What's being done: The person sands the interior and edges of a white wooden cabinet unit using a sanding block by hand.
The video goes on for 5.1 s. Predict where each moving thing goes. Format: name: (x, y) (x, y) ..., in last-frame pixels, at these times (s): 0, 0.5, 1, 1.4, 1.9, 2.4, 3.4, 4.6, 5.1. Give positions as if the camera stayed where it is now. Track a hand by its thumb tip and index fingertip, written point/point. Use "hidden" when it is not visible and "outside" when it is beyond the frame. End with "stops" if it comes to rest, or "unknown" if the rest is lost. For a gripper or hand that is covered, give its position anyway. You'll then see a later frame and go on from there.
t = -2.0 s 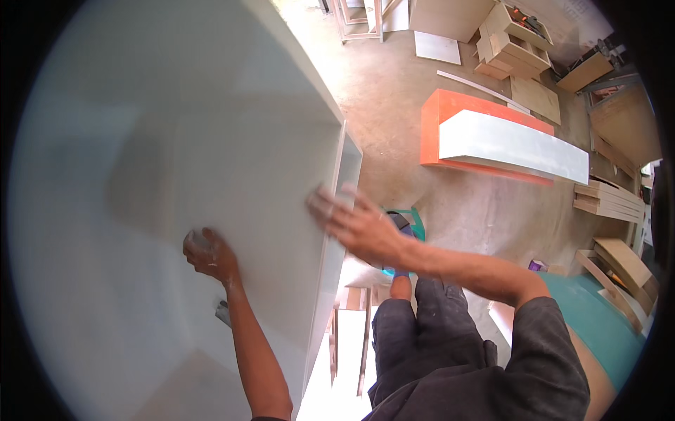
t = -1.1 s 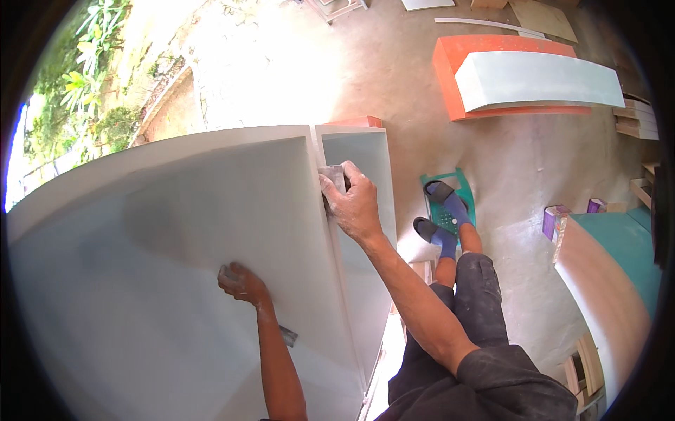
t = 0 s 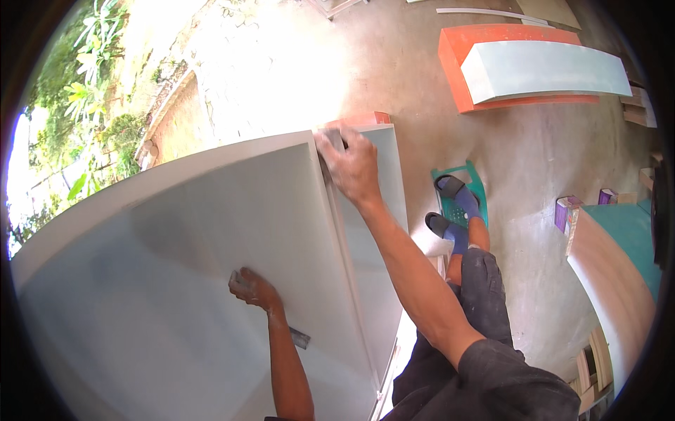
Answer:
grey sanding block: (331, 145) (333, 159) (350, 242) (337, 201) (333, 187) (343, 228) (363, 301) (364, 333) (364, 334)
left hand: (241, 269)/(236, 273) (242, 269)/(237, 273) (240, 268)/(237, 274) (240, 267)/(236, 273) (239, 266)/(235, 271) (238, 264)/(233, 270) (239, 260)/(233, 268) (234, 257)/(229, 267) (234, 258)/(230, 267)
right hand: (320, 135)/(333, 150) (322, 144)/(336, 154) (341, 232)/(349, 231) (333, 199)/(343, 201) (328, 185)/(334, 186) (338, 225)/(346, 227) (354, 297)/(359, 291) (359, 331)/(363, 328) (356, 330)/(361, 325)

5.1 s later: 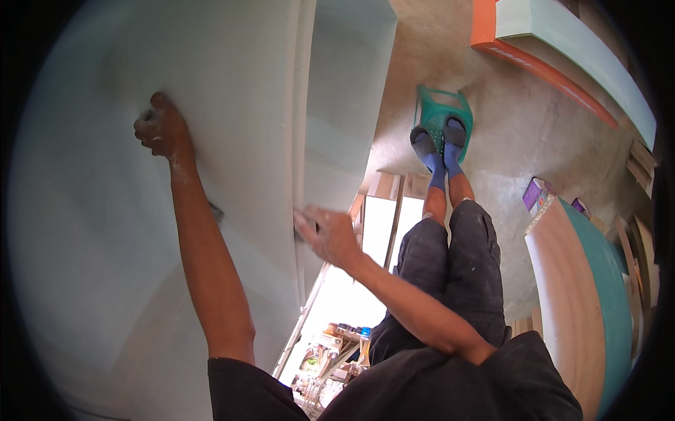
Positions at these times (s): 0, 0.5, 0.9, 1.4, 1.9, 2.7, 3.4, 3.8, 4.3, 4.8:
grey sanding block: (304, 226) (311, 250) (389, 196) (358, 230) (324, 278) (314, 284) (308, 289) (311, 293) (309, 286) (309, 284)
left hand: (158, 94)/(153, 112) (162, 86)/(154, 109) (301, 231)/(300, 210) (342, 237)/(350, 221) (320, 288)/(320, 274) (305, 290)/(313, 278) (303, 294)/(311, 282) (304, 299)/(309, 289) (303, 293)/(308, 281) (301, 288)/(311, 281)
right hand: (295, 216)/(303, 213) (303, 248)/(306, 243) (390, 197)/(391, 193) (332, 227)/(328, 213) (250, 125)/(230, 123) (223, 119)/(210, 107) (216, 111)/(203, 103) (214, 120)/(204, 112) stops

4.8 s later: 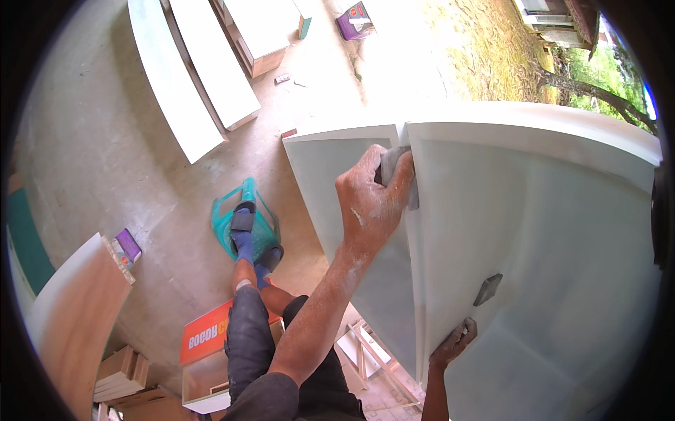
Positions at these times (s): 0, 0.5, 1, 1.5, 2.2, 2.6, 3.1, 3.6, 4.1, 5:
grey sanding block: (397, 172) (392, 158) (405, 150) (422, 218) (418, 304) (414, 291) (413, 321) (412, 319) (411, 321) (417, 371)
left hand: (411, 155)/(393, 178) (400, 149)/(402, 143) (379, 152)/(415, 146) (406, 216)/(428, 230) (413, 308)/(421, 311) (411, 293)/(423, 296) (412, 323)/(420, 324) (406, 321)/(417, 322) (409, 318)/(419, 321) (415, 372)/(423, 370)
right hand: (462, 329)/(467, 320) (461, 330)/(467, 322) (458, 334)/(464, 325) (431, 360)/(448, 349) (424, 355)/(447, 350) (423, 354)/(447, 349) (424, 355)/(448, 351) (424, 354)/(446, 350) (437, 358)/(450, 356) (421, 412)/(428, 403)

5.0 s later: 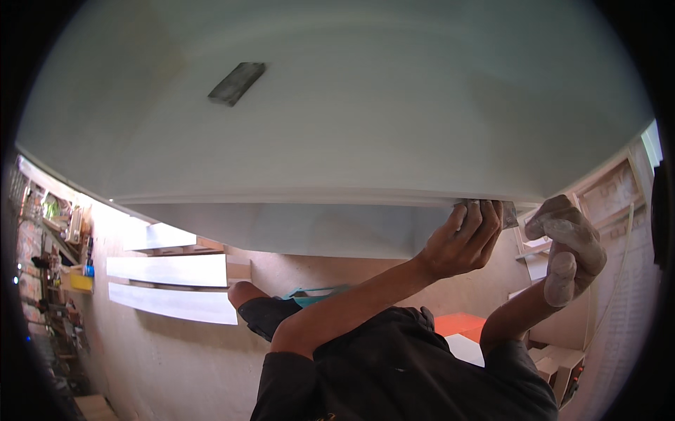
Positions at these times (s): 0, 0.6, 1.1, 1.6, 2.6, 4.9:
grey sanding block: (488, 214) (524, 222) (288, 211) (239, 266) (235, 292) (232, 198)
left hand: (488, 218)/(490, 200) (512, 221)/(520, 206) (272, 215)/(289, 189) (245, 268)/(243, 260) (242, 292)/(234, 279) (145, 211)/(128, 217)
right hand: (557, 262)/(545, 223) (574, 251)/(571, 234) (516, 241)/(528, 218) (447, 242)/(460, 209) (190, 216)/(167, 196) (253, 205)/(226, 196)

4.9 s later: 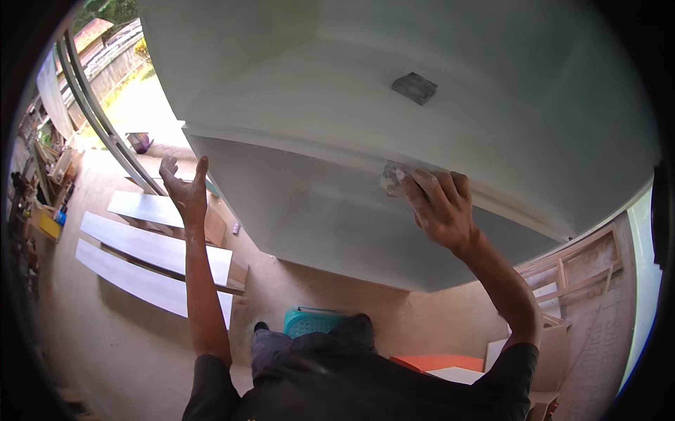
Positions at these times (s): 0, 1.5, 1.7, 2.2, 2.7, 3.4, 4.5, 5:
grey sanding block: (399, 179) (320, 148) (364, 158) (197, 127) (256, 131) (194, 126) (325, 151) (235, 135)
left hand: (206, 158)/(172, 157) (217, 145)/(213, 153) (219, 145)/(214, 154) (227, 146)/(218, 150) (228, 143)/(222, 152) (231, 146)/(222, 153) (219, 149)/(213, 155) (223, 151)/(213, 155)
right hand: (413, 193)/(404, 174) (345, 160)/(333, 147) (376, 169)/(365, 152) (211, 135)/(206, 128) (266, 138)/(262, 133) (214, 129)/(209, 123) (338, 162)/(332, 154) (248, 147)/(247, 142)

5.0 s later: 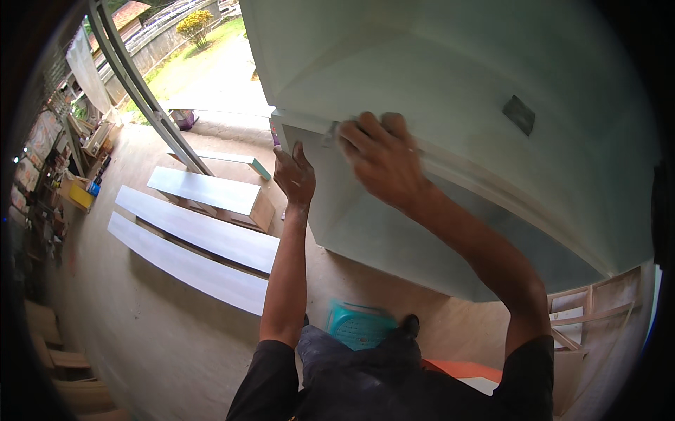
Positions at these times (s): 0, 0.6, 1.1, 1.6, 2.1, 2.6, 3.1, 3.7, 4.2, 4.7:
grey sanding block: (337, 135) (503, 202) (559, 219) (519, 241) (497, 253) (533, 257) (575, 213) (477, 180) (436, 203) (444, 148)
left hand: (302, 145)/(289, 148) (297, 142)/(284, 145) (402, 149)/(348, 127) (337, 132)/(292, 114) (369, 142)/(316, 122) (273, 127)/(286, 124) (289, 124)/(295, 119) (278, 124)/(277, 122) (272, 124)/(286, 116) (294, 130)/(299, 114)
right hand: (353, 150)/(352, 145) (508, 212)/(506, 196) (552, 217)/(554, 208) (514, 241)/(514, 239) (494, 248)/(494, 252) (533, 254)/(534, 246) (587, 198)/(581, 201) (474, 172)/(473, 175) (439, 201)/(440, 205) (434, 148)/(439, 144)

